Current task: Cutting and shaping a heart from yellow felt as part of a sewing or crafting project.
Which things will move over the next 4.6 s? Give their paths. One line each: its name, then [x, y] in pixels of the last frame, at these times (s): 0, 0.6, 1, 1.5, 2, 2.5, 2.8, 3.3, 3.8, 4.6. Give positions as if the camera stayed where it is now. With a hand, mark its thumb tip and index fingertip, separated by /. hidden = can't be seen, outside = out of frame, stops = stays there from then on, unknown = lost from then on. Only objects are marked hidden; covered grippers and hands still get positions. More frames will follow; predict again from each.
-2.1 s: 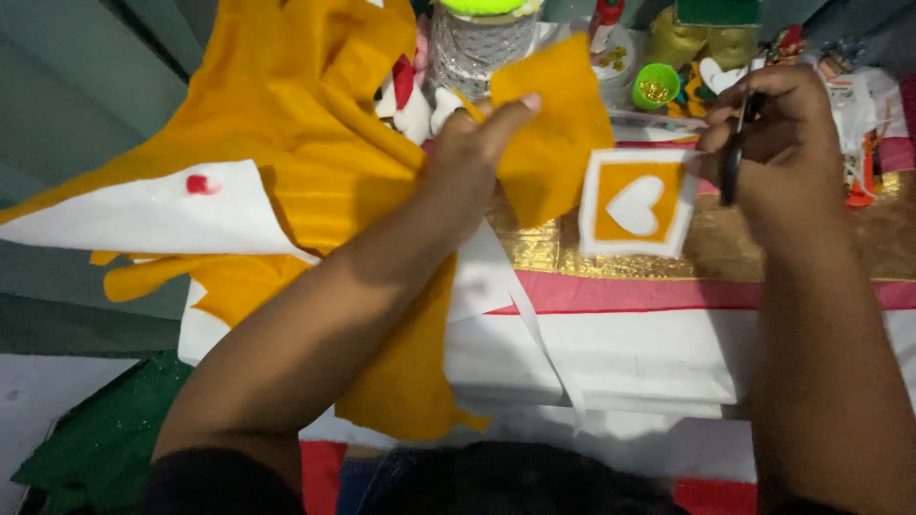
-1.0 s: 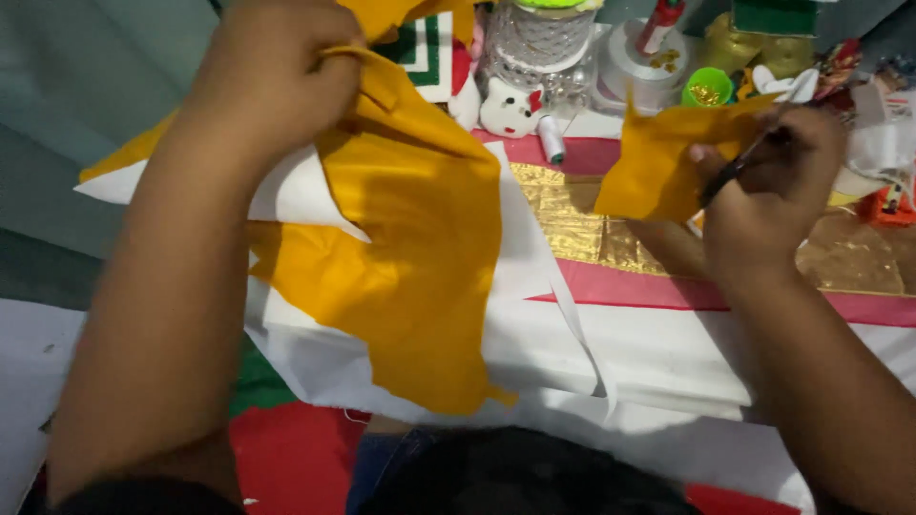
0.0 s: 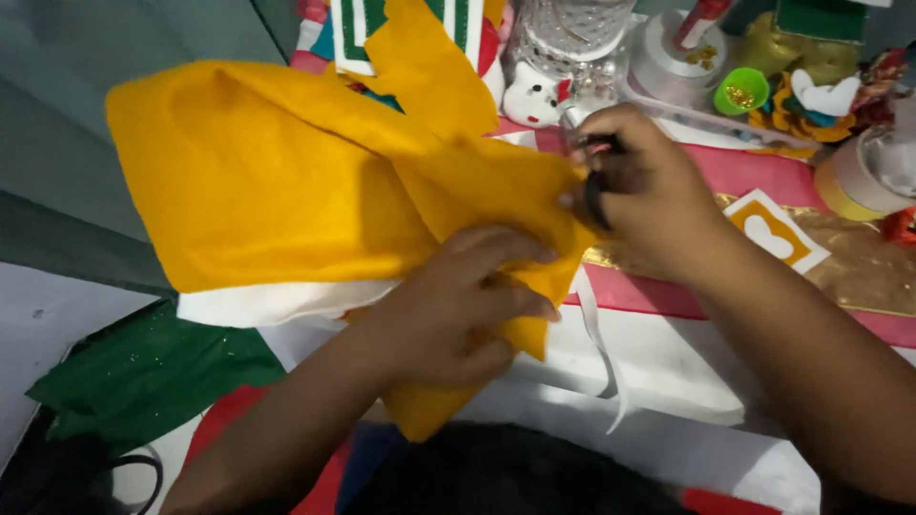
black-handled scissors: [590, 175] outside [745, 238] [779, 192] [808, 152] [775, 145] [741, 168] [758, 176] [847, 201] [798, 187]
large yellow felt sheet: [365, 200] [624, 263] [551, 218] [501, 146] [480, 196] [488, 198] [497, 222] [529, 227] [575, 226] [549, 269]
white felt scrap with red spot: [272, 302] [516, 375] stops
left hand: [509, 331]/[549, 306] [747, 171]/[749, 175] [565, 48]/[546, 51] [214, 5]/outside [265, 34]/outside [653, 252]/[681, 178] [591, 143]/[629, 123] [488, 86]/[460, 61] [616, 46]/[610, 8] [630, 164]/[629, 113]
right hand: [567, 196]/[577, 149] [807, 107]/outside [675, 260]/[691, 218] unknown

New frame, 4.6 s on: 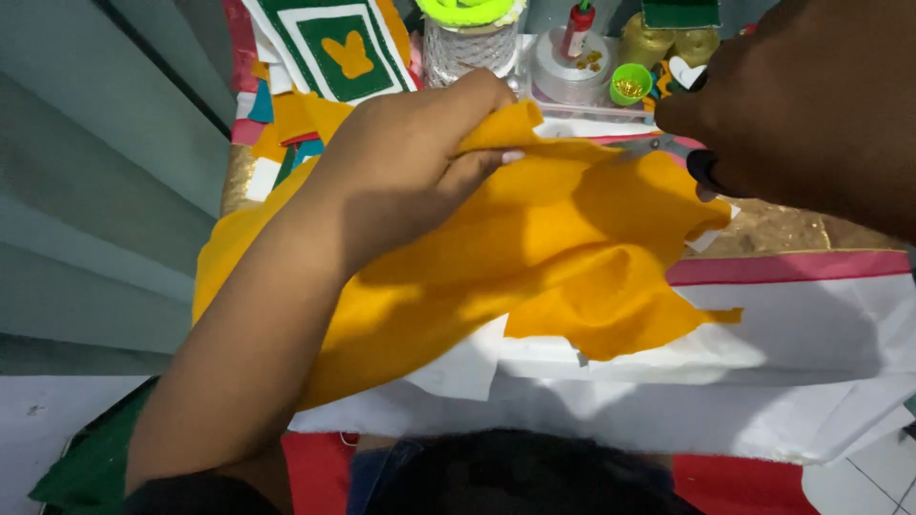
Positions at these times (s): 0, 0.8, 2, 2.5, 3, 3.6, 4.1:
black-handled scissors: [676, 150] [650, 170] [634, 195] [605, 180] [583, 209] [525, 204] [521, 212]
large yellow felt sheet: [465, 257] [454, 263] [446, 264] [440, 261] [433, 270] [443, 257] [439, 255]
left hand: [506, 156]/[497, 116] [490, 174]/[486, 137] [486, 145]/[474, 124] [483, 153]/[479, 133] [476, 135]/[463, 124] [421, 76]/[415, 77] [403, 100]/[389, 53]
right hand: [722, 158]/[714, 113] [672, 169]/[669, 141] [664, 203]/[615, 169] [615, 184]/[596, 146] [616, 203]/[641, 190] [521, 254]/[507, 198] [510, 251]/[511, 233]

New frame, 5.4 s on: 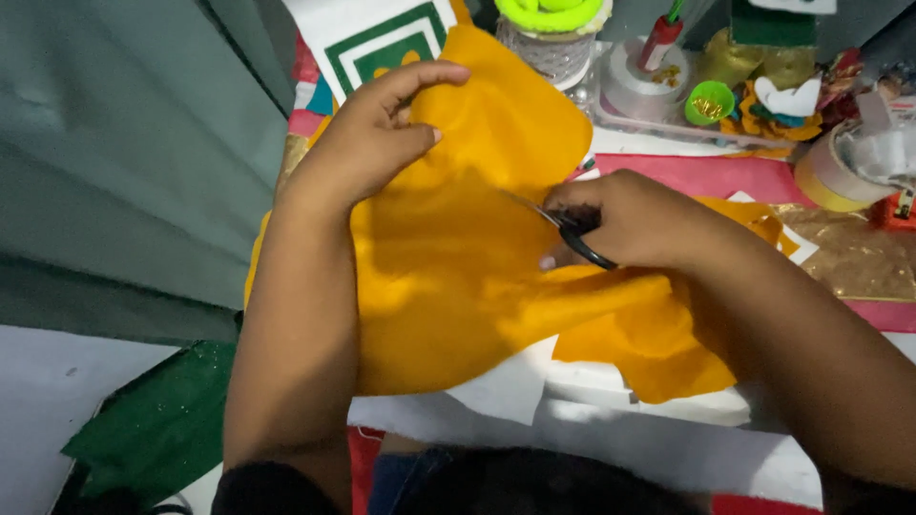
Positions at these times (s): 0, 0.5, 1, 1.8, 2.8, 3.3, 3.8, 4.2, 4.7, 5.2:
black-handled scissors: [561, 225] [537, 212] [514, 198] [487, 181] [617, 142] hidden hidden hidden [910, 130] [866, 107]
large yellow felt sheet: [472, 272] [469, 281] [468, 287] [464, 292] [483, 298] [457, 291] [208, 159] [351, 275] [283, 270] [318, 243]
rectangular yellow felt piece: hidden hidden hidden hidden [568, 171] [680, 133] [776, 101] [843, 79] [806, 99] [751, 112]
white felt scrap with red spot: [508, 386] [508, 386] [508, 386] [508, 386] [508, 386] [508, 386] [324, 187] [450, 280] [401, 277] [263, 154]
left hand: [429, 133]/[466, 81] [425, 128]/[454, 72] [425, 125]/[450, 68] [415, 151]/[474, 93] [501, 213]/[573, 207] [516, 271]/[560, 263] [226, 90]/[173, 52] [299, 252]/[293, 200] [217, 291]/[199, 265] [411, 330]/[420, 288]
right hand: [541, 267]/[544, 228] [511, 249]/[554, 227] [483, 232]/[529, 217] [459, 213]/[493, 202] [595, 184]/[594, 123] unknown

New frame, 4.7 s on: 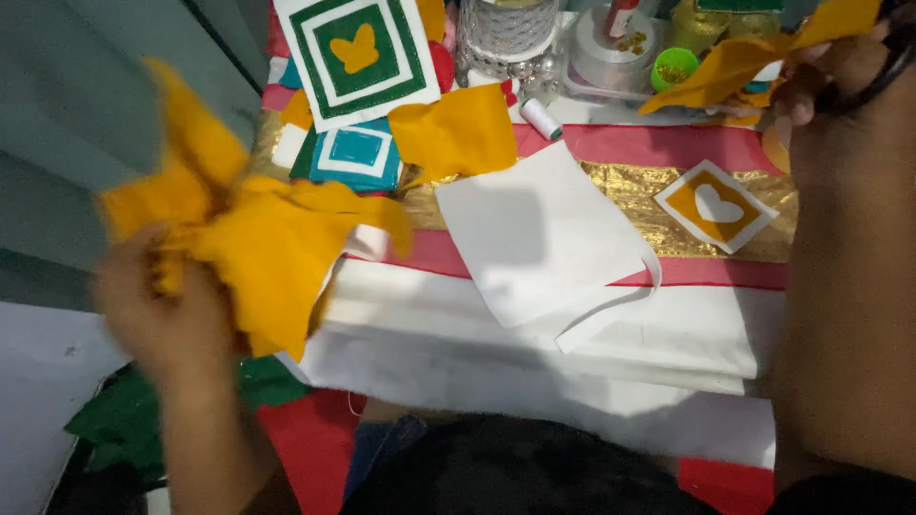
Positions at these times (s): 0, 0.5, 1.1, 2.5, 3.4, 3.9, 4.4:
black-handled scissors: [856, 89] [809, 64] [757, 105] [811, 74] [734, 99] [679, 112] [713, 114]
large yellow felt sheet: [250, 236] [282, 211] [230, 187] stops
rectangular yellow felt piece: [759, 60] [702, 74] [665, 104] [674, 161] [323, 4] [562, 148] [577, 158]
white felt scrap with red spot: [365, 243] [219, 118] stops
left hand: [182, 253]/[163, 227] [376, 294]/[386, 255] [616, 199]/[633, 101] [645, 151]/[639, 147] outside [555, 125]/[553, 113] [565, 138]/[574, 132]
right hand: [811, 47]/[830, 61] [745, 62]/[801, 30] [694, 94]/[732, 74] [745, 94]/[792, 38] [693, 104]/[730, 53] [655, 124]/[671, 75] [715, 132]/[695, 90]

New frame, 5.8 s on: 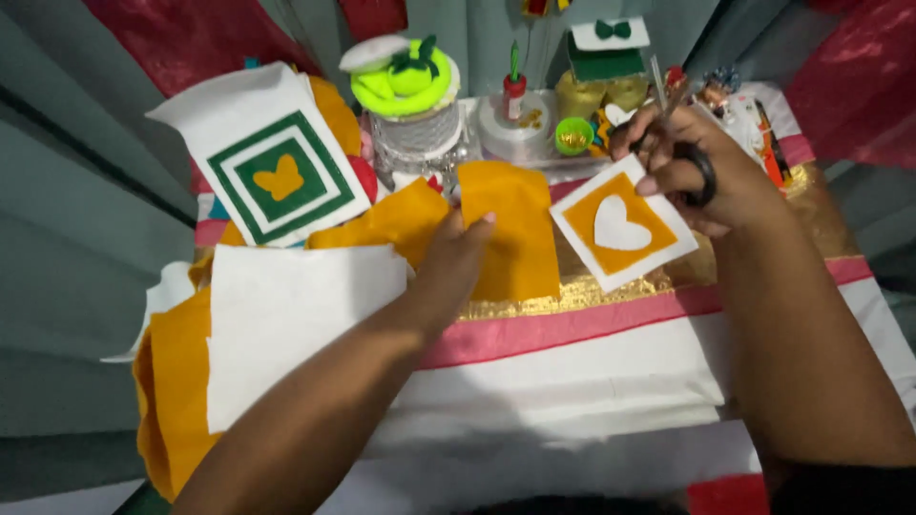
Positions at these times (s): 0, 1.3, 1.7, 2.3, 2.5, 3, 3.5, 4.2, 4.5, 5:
black-handled scissors: [673, 140] [571, 198] [602, 177] [614, 166] [616, 166] [595, 190] [604, 181] [598, 190] [591, 197] [583, 206]
rectangular yellow felt piece: [510, 232] [508, 216] [507, 213] [525, 231] [516, 228] [518, 229] [514, 228] [511, 222] [516, 224] [511, 216]
felt square with white heart: [621, 223] [518, 235] [516, 228] [530, 250] [523, 240] stops
left hand: [489, 218]/[497, 206] [488, 174]/[510, 180] [498, 191]/[505, 186] [529, 210]/[531, 194] [508, 186]/[497, 183] [481, 179]/[515, 183] [475, 181]/[509, 190] [446, 176]/[530, 186] [476, 181]/[529, 193] [473, 181]/[523, 192]
right hand: [640, 195]/[634, 142] [539, 213]/[555, 167] [556, 190]/[581, 145] [563, 186]/[584, 138] [569, 183]/[595, 141] [563, 197]/[582, 153] [557, 203]/[581, 154] [548, 217]/[568, 170] [549, 209]/[571, 166] [542, 214]/[566, 175]

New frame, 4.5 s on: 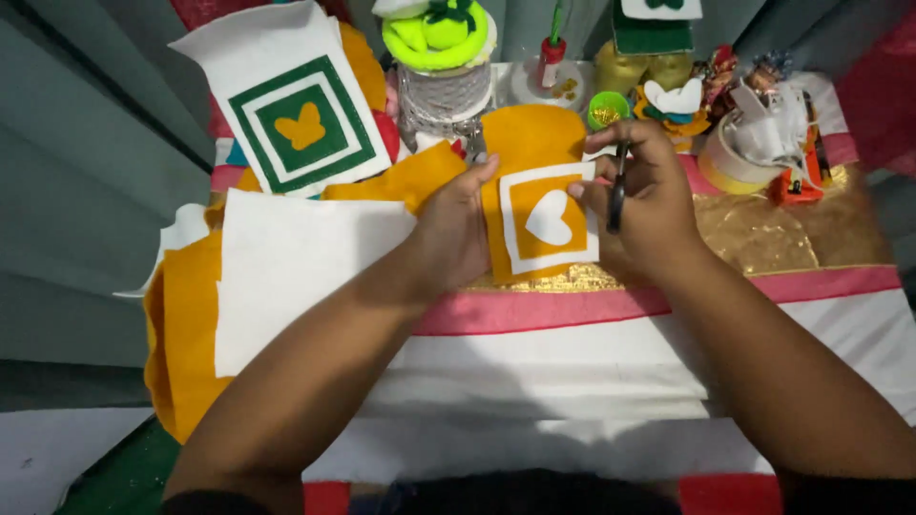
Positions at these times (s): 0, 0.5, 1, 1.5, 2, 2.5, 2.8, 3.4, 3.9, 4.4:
black-handled scissors: [620, 172] [611, 181] [610, 179] [619, 176] [626, 155] [628, 159] [639, 153] [636, 153] [631, 157] [638, 154]
rectangular yellow felt piece: [538, 193] [534, 184] [535, 189] [534, 188] [527, 181] [534, 202] [543, 206] [532, 202] [526, 206] [509, 171]
felt square with white heart: [550, 217] [542, 218] [542, 217] [542, 205] [533, 197] [535, 219] [543, 220] [531, 214] [526, 211] [515, 185]
left hand: [503, 144]/[556, 162] [500, 142]/[550, 160] [503, 145]/[551, 161] [535, 202]/[546, 163] [527, 184]/[530, 161] [552, 184]/[540, 170] [545, 193]/[537, 187] [532, 180]/[526, 182] [529, 170]/[525, 162] [493, 143]/[491, 143]
right hand: [574, 181]/[603, 137] [567, 186]/[597, 146] [567, 179]/[598, 148] [574, 168]/[615, 134] [577, 183]/[601, 132] [577, 178]/[611, 125] [588, 171]/[625, 124] [592, 166]/[623, 121] [586, 170]/[608, 127] [596, 175]/[612, 132]

